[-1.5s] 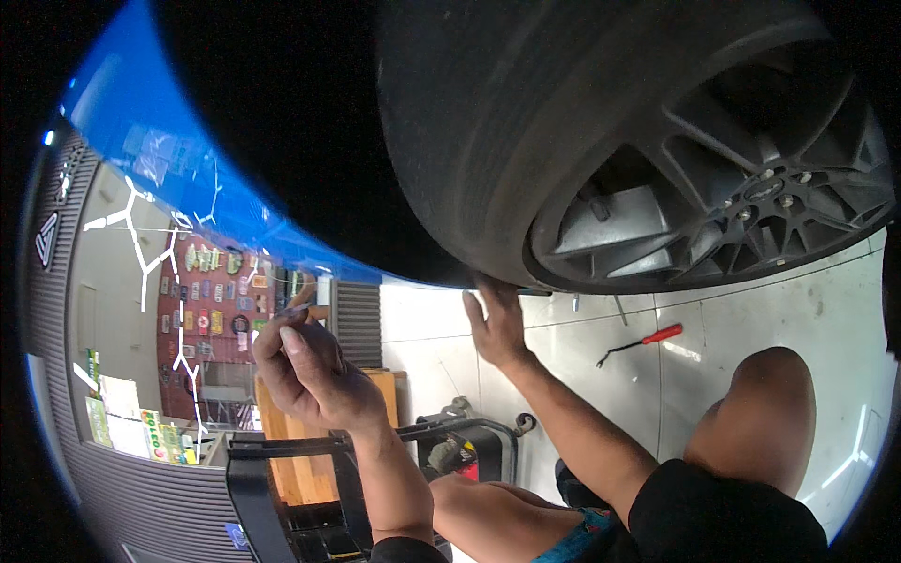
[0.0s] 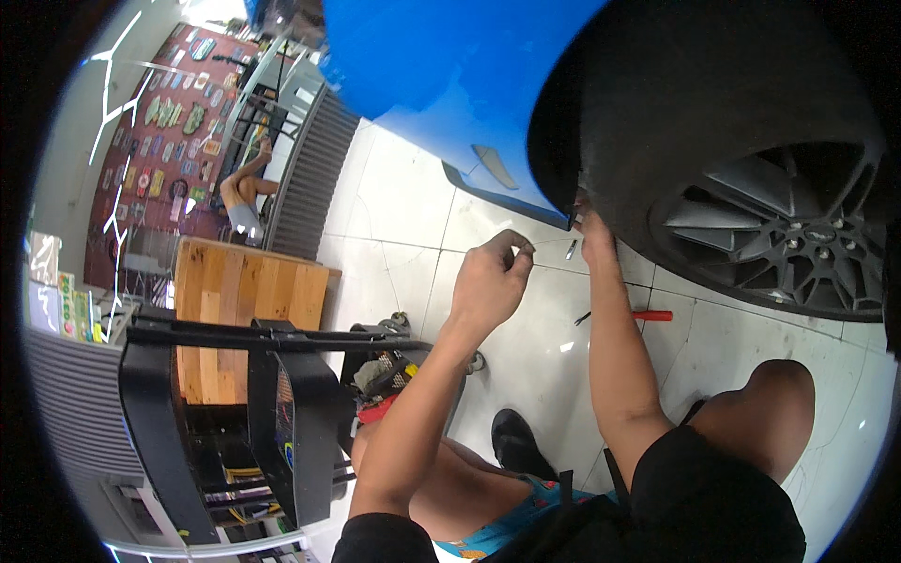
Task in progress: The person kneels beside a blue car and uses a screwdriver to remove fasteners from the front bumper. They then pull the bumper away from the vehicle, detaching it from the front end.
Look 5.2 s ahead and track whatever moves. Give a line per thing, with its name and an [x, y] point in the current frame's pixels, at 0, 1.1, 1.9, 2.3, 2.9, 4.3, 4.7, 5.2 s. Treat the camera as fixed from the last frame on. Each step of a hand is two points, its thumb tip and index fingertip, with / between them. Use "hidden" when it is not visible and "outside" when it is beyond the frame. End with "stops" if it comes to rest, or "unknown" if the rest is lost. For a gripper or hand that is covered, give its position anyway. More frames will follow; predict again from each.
red-handled clip pry tool: [631, 315] [631, 315] [631, 315] [631, 315] [631, 315] [631, 315] [634, 332] [632, 294]
left hand: [524, 253]/[525, 252] [543, 260]/[543, 259] [543, 254]/[543, 256] [540, 259]/[540, 258] [550, 262]/[551, 258] [523, 248]/[514, 252] [557, 252]/[548, 253] [573, 234]/[565, 252]
right hand: [582, 202]/[580, 192] [587, 198]/[583, 195] [582, 213]/[579, 206] [581, 211]/[577, 204] [591, 191]/[589, 191] [610, 269]/[621, 265] [614, 331]/[618, 321] [580, 264]/[582, 260]

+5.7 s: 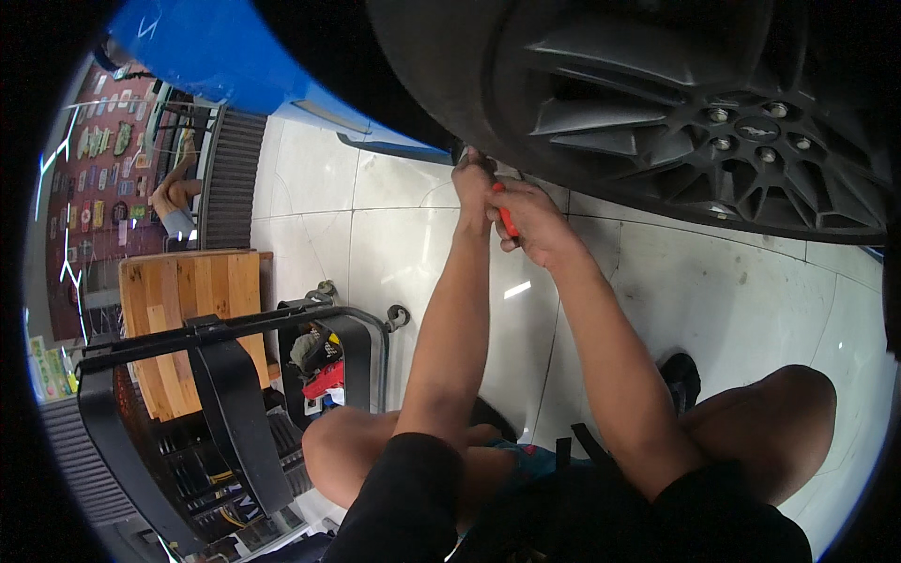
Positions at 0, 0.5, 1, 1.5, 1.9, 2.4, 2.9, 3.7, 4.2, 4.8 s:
red-handled clip pry tool: [498, 197] [468, 186] [470, 180] [488, 194] [539, 202] hidden hidden hidden hidden [489, 204]
left hand: [462, 147]/[484, 158] [462, 148]/[478, 153] [467, 150]/[487, 153] [501, 164]/[514, 164] [510, 175]/[510, 176] [509, 168]/[497, 164] [508, 160]/[500, 162] [491, 160]/[489, 164] [475, 184]/[474, 184] [413, 143]/[404, 165]
right hand: [484, 195]/[486, 200] [490, 177]/[476, 177] [489, 180]/[480, 178] [533, 182]/[518, 181] [544, 204]/[539, 179] [537, 193]/[527, 173] [531, 173]/[517, 172] [516, 165]/[505, 166] [511, 182]/[497, 181] [480, 202]/[472, 217]

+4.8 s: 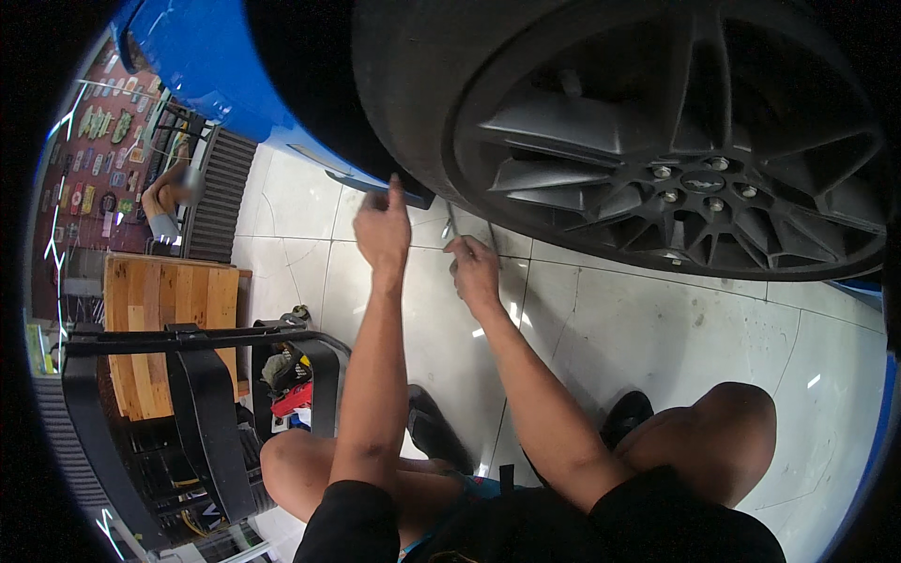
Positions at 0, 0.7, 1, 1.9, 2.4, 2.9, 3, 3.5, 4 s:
red-handled clip pry tool: [459, 245] [455, 243] [441, 247] [424, 251] [425, 240] [451, 274] [444, 272] [399, 227] [383, 230]
left hand: [401, 181]/[392, 200] [384, 184]/[380, 194] [383, 183]/[378, 192] [396, 180]/[381, 198] [406, 186]/[381, 167] [400, 177]/[420, 177] [401, 182]/[417, 181] [408, 171]/[414, 186] [338, 190]/[342, 154]
right hand: [457, 241]/[449, 253] [455, 241]/[450, 254] [441, 247]/[440, 256] [423, 254]/[410, 268] [412, 260]/[408, 271] [448, 281]/[446, 292] [442, 278]/[440, 286] [396, 228]/[388, 252] [387, 227]/[371, 252]

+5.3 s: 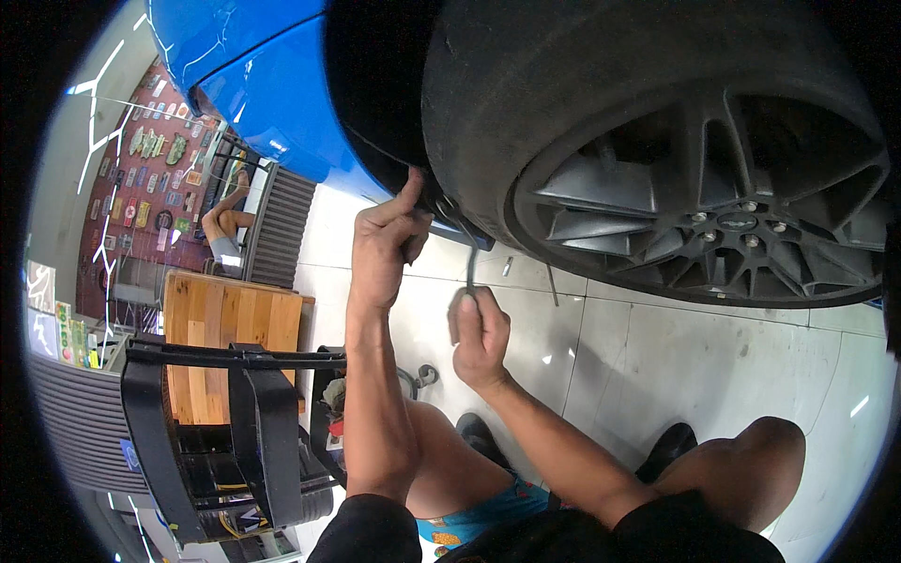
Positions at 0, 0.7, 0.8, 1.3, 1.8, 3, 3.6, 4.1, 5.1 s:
red-handled clip pry tool: [470, 287] [409, 290] [407, 286] [419, 256] [404, 260] [383, 258] [392, 247] [384, 241] [375, 246]
left hand: [414, 218]/[431, 186] [434, 219]/[432, 229] [437, 212]/[440, 222] [439, 214]/[445, 206] [345, 219]/[336, 168] [396, 198]/[372, 108] [408, 183]/[370, 102] [417, 191]/[361, 116] [411, 152]/[377, 67]
right hand: [465, 298]/[454, 313] [408, 303]/[399, 331] [405, 303]/[397, 329] [422, 266]/[398, 296] [410, 265]/[383, 297] [380, 272]/[371, 290] [386, 264]/[375, 282] [382, 264]/[372, 279] [364, 263]/[354, 283]

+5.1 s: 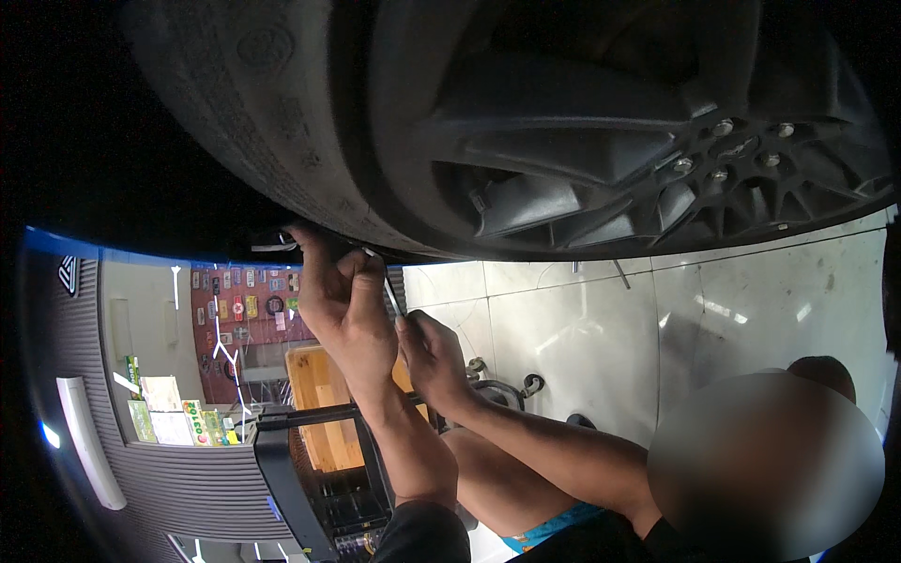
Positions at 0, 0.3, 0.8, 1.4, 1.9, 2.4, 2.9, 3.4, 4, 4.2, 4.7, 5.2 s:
red-handled clip pry tool: [398, 312] [401, 314] [402, 312] [417, 315] [558, 357] [640, 376] stops
left hand: [363, 257]/[314, 206] [366, 253]/[314, 206] [322, 251]/[322, 230] [316, 238]/[294, 204] [320, 240]/[286, 213] [341, 247]/[308, 216] [349, 239]/[295, 202] [374, 231]/[337, 208] [333, 241]/[300, 196] [335, 238]/[298, 188] [345, 227]/[307, 170] [336, 236]/[290, 184]
right hand: [404, 324]/[404, 339] [408, 321]/[410, 334] [407, 318]/[411, 332] [419, 325]/[423, 332] [559, 358]/[564, 353] [394, 276]/[377, 256] [172, 258]/[151, 273] [258, 237]/[253, 224] [270, 186]/[282, 175] [271, 169]/[282, 156] [254, 180]/[253, 162] [226, 194]/[223, 179]

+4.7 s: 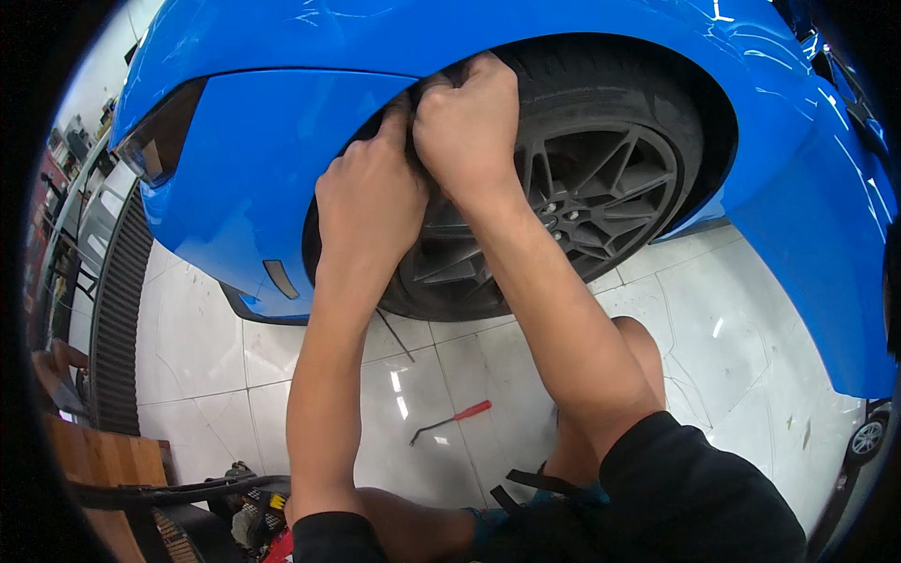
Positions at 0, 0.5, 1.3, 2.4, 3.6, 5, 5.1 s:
left hand: [398, 154]/[395, 102] [389, 153]/[395, 96] [411, 128]/[426, 81] [411, 133]/[420, 85] [401, 125]/[399, 89] [419, 120]/[419, 111] [424, 117]/[422, 111]
right hand: [432, 74]/[426, 65] [432, 57]/[421, 47] [445, 50]/[438, 52] [640, 62]/[599, 5] [700, 74]/[690, 29] [472, 143]/[452, 76] [479, 140]/[459, 76]

